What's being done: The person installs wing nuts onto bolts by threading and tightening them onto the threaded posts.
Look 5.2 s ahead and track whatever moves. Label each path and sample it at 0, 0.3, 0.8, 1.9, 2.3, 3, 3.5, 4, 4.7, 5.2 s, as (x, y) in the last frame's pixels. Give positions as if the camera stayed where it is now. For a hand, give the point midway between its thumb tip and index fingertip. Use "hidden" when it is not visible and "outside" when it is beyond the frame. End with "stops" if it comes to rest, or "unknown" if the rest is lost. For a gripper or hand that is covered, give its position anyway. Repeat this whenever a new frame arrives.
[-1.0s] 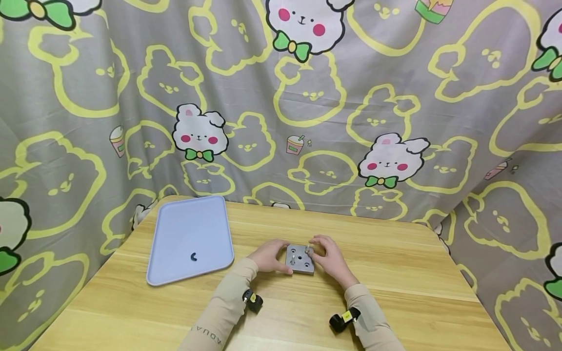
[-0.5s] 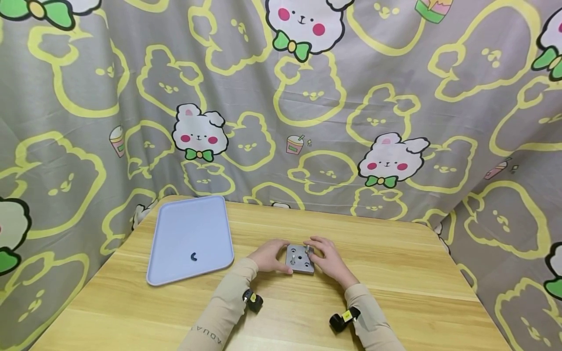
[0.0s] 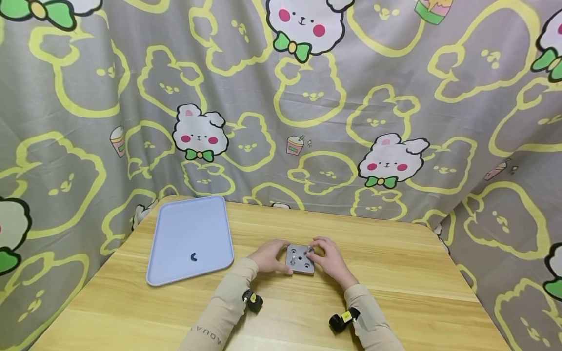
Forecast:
black wing nut: (193, 257) (193, 257) (193, 257) (193, 257) (193, 257) (193, 257) (192, 254) (193, 254) (197, 255) (203, 245)

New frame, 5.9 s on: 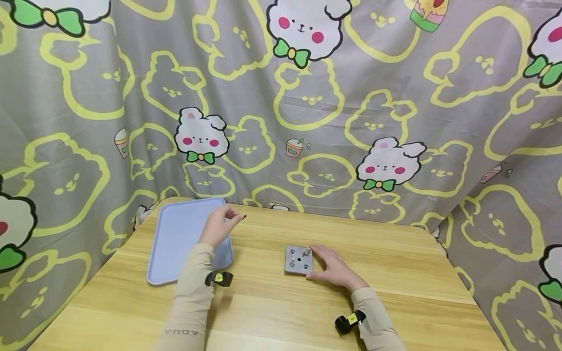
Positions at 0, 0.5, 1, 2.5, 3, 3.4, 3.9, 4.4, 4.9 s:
black wing nut: (243, 216) (282, 228) (295, 240) (303, 246) (295, 243) (293, 251) (295, 257) stops
left hand: (240, 218) (279, 227) (292, 238) (300, 248) (290, 246) (290, 254) (290, 259) stops

